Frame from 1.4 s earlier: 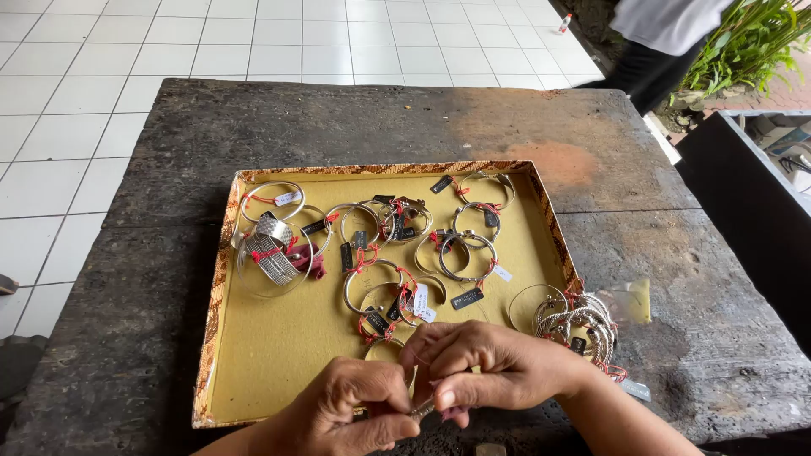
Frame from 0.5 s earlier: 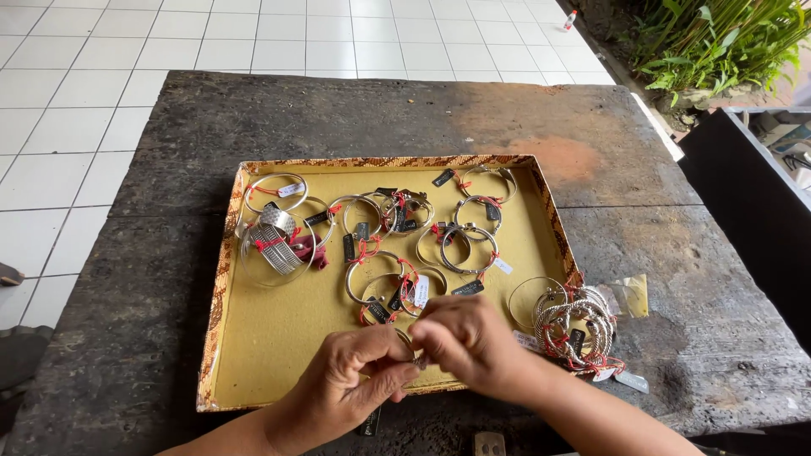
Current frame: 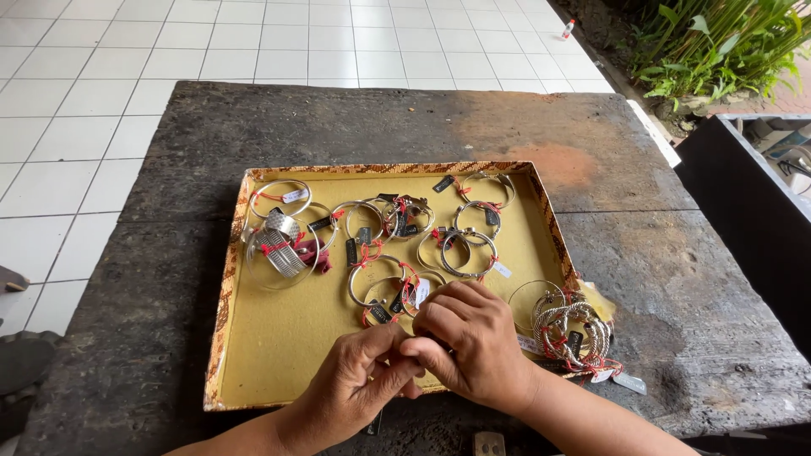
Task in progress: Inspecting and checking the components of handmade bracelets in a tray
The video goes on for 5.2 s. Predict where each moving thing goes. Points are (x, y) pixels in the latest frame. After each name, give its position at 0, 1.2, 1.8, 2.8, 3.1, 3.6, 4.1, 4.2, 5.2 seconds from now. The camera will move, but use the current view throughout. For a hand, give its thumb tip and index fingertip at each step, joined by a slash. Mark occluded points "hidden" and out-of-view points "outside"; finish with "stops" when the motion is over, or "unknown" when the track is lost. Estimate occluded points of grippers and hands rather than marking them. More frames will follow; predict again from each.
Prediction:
twisted silver cuff bracelet: hidden (416, 345) (420, 336) (419, 345) (419, 341) (419, 336) (414, 307) (414, 306) hidden
maroon polishing cloth: hidden hidden hidden hidden hidden (432, 317) (438, 302) (439, 300) hidden
left hand: (419, 362)/(411, 370) (414, 353)/(409, 361) (412, 348)/(404, 361) (415, 354)/(404, 365) (420, 356)/(422, 367) (411, 348)/(405, 365) (403, 324)/(408, 333) (398, 318)/(406, 327) (417, 357)/(411, 364)
right hand: (402, 349)/(425, 336) (414, 311)/(441, 341) (417, 296)/(429, 327) (418, 315)/(404, 310) (397, 340)/(402, 330) (433, 288)/(406, 303) (426, 256)/(401, 296) (430, 253)/(399, 295) (405, 326)/(420, 341)

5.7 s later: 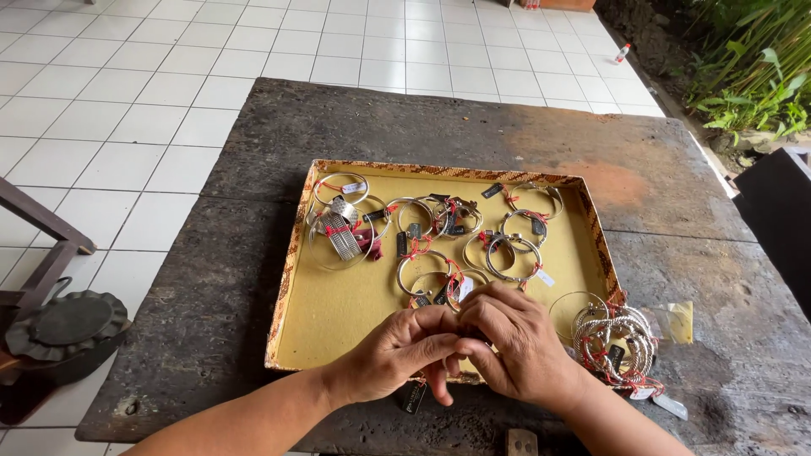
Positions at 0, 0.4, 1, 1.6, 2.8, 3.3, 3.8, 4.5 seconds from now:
twisted silver cuff bracelet: hidden (440, 353) (442, 337) (458, 327) (449, 327) (433, 289) (440, 303) (440, 307)
maroon polishing cloth: hidden hidden hidden (479, 312) hidden (491, 263) (474, 288) (478, 288)
left hand: (464, 344)/(464, 353) (453, 334)/(448, 346) (445, 330)/(435, 338) (448, 340)/(449, 337) (462, 365)/(481, 302) (420, 273)/(449, 254) (443, 299)/(457, 279) (448, 315)/(464, 287)
right hand: (462, 348)/(463, 329) (462, 333)/(460, 350) (451, 321)/(444, 310) (472, 306)/(451, 294) (451, 311)/(440, 291) (505, 249)/(483, 236) (443, 299)/(455, 271) (446, 302)/(465, 292)

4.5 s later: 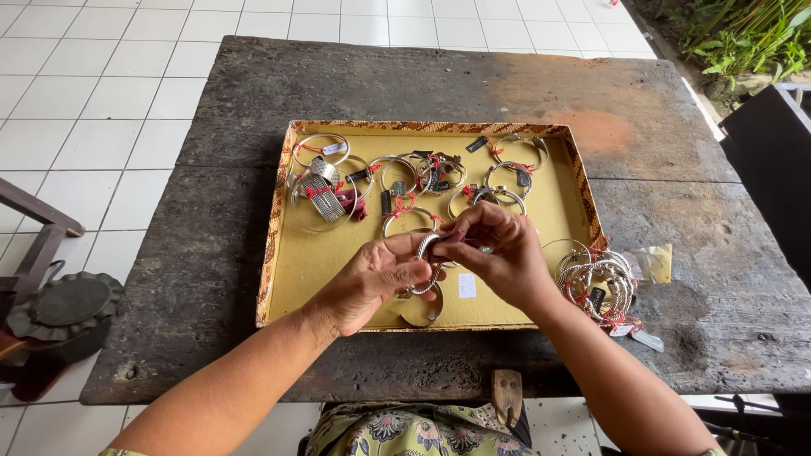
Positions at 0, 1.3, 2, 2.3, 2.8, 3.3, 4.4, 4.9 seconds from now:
twisted silver cuff bracelet: (424, 261) (422, 261) (407, 247) (428, 244) (424, 245) (446, 275) (424, 234) (444, 283)
maroon polishing cloth: (461, 241) (485, 216) (451, 259) (467, 243) (443, 248) (465, 273) (475, 244) (491, 292)
left hand: (430, 268)/(448, 241) (414, 245)/(451, 243) (426, 250)/(411, 237) (408, 238)/(422, 253) (410, 240)/(422, 259) (425, 261)/(436, 281) (406, 229)/(422, 239) (423, 299)/(435, 289)
right hand: (431, 257)/(448, 246) (481, 203)/(496, 204) (411, 276)/(428, 269) (441, 246)/(458, 235) (427, 253)/(424, 222) (449, 249)/(448, 254) (444, 237)/(449, 224) (477, 280)/(462, 260)

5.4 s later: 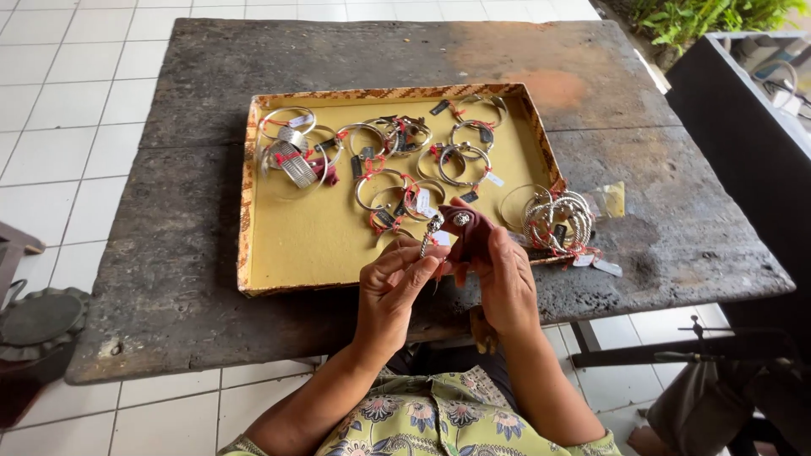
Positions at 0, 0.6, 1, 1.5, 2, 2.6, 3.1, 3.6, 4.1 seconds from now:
twisted silver cuff bracelet: (440, 237) (472, 245) (468, 258) (470, 263) (464, 255) (484, 264) (483, 258) (494, 271) (476, 272)
maroon polishing cloth: (466, 236) (488, 240) (485, 257) (494, 263) (491, 250) (511, 247) (495, 248) (501, 250) (493, 250)
left hand: (431, 258)/(442, 246) (461, 264)/(474, 254) (457, 275)/(470, 268) (468, 286)/(478, 279) (464, 281)/(473, 276) (469, 285)/(482, 280) (471, 282)/(474, 267) (492, 299)/(491, 292) (460, 282)/(470, 288)
right hand: (496, 228)/(458, 212) (490, 232)/(481, 222) (493, 248)/(483, 245) (495, 248)/(483, 244) (488, 255)/(482, 225) (511, 255)/(503, 241) (484, 250)/(479, 235) (481, 249)/(482, 240) (488, 250)/(491, 242)

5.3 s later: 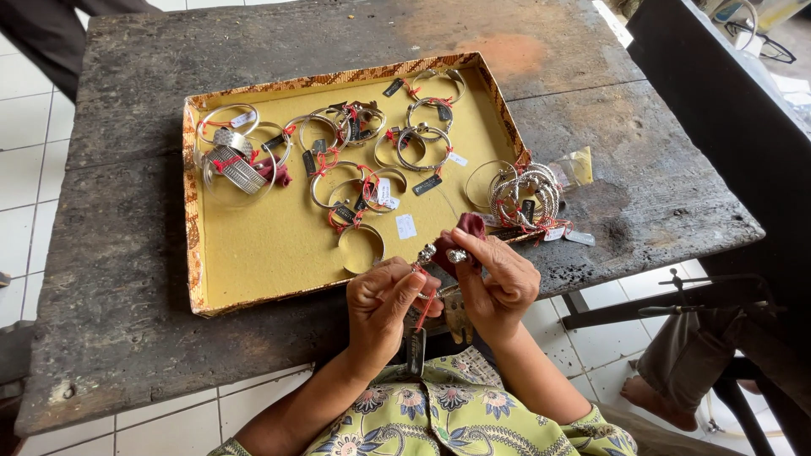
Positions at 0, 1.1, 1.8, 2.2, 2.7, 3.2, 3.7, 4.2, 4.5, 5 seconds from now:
twisted silver cuff bracelet: (438, 269) (436, 263) (436, 270) (436, 270) (436, 262) (457, 256) (442, 266) (428, 265) (438, 255) (451, 271)
maroon polishing cloth: (460, 243) (454, 230) (454, 242) (456, 238) (480, 246) (444, 239) (455, 238) (449, 247) (457, 243) (463, 249)
left hand: (420, 275)/(436, 288) (417, 270)/(420, 260) (419, 273)/(423, 261) (423, 272)/(426, 262) (413, 271)/(414, 265) (439, 286)/(439, 279) (431, 285)/(440, 286) (405, 265)/(421, 264) (413, 262)/(421, 254) (447, 289)/(440, 263)
right hand: (451, 252)/(451, 237) (439, 246)/(440, 227) (441, 263)/(442, 246) (444, 255)/(436, 237) (506, 248)/(474, 225) (445, 247)/(427, 242) (467, 246)/(455, 229) (453, 244)/(445, 235) (461, 236)/(439, 231) (473, 240)/(456, 241)

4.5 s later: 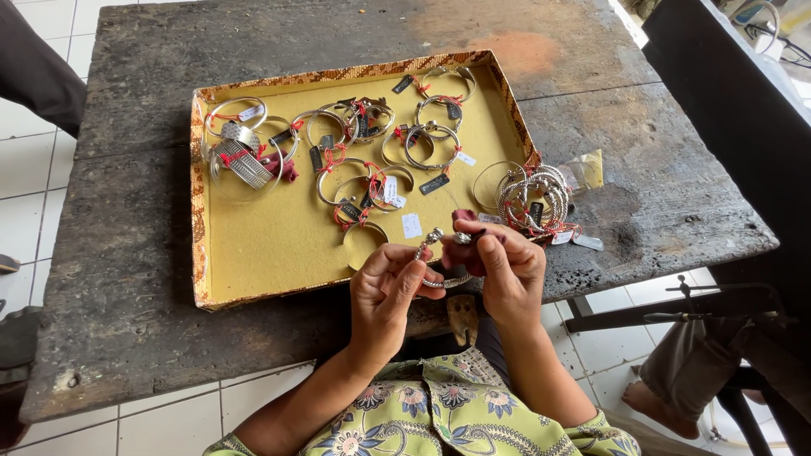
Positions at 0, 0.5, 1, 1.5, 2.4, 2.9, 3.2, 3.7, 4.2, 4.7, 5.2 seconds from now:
twisted silver cuff bracelet: (445, 258) (458, 275) (460, 265) (454, 271) (442, 305) (442, 269) (440, 270) (434, 259) (401, 238) (450, 260) (446, 261)
maroon polishing cloth: (465, 247) (471, 253) (486, 248) (468, 248) (453, 257) (474, 258) (464, 233) (477, 241) (459, 259) (457, 242) (473, 259)
left hand: (419, 264)/(428, 256) (453, 293)/(447, 266) (443, 278)/(445, 256) (445, 283)/(447, 260) (438, 273)/(450, 266) (430, 297)/(435, 281) (444, 311)/(446, 283) (416, 286)/(426, 273) (399, 271)/(406, 266) (434, 282)/(434, 276) (447, 290)/(449, 284)
right hand: (469, 240)/(447, 234) (480, 244)/(464, 245) (508, 229)/(479, 224) (462, 254)/(445, 247) (442, 267)/(422, 255) (466, 252)/(454, 261) (453, 242)/(440, 225) (484, 235)/(457, 217) (481, 257)/(435, 248) (460, 253)/(433, 229) (459, 248)/(453, 249)

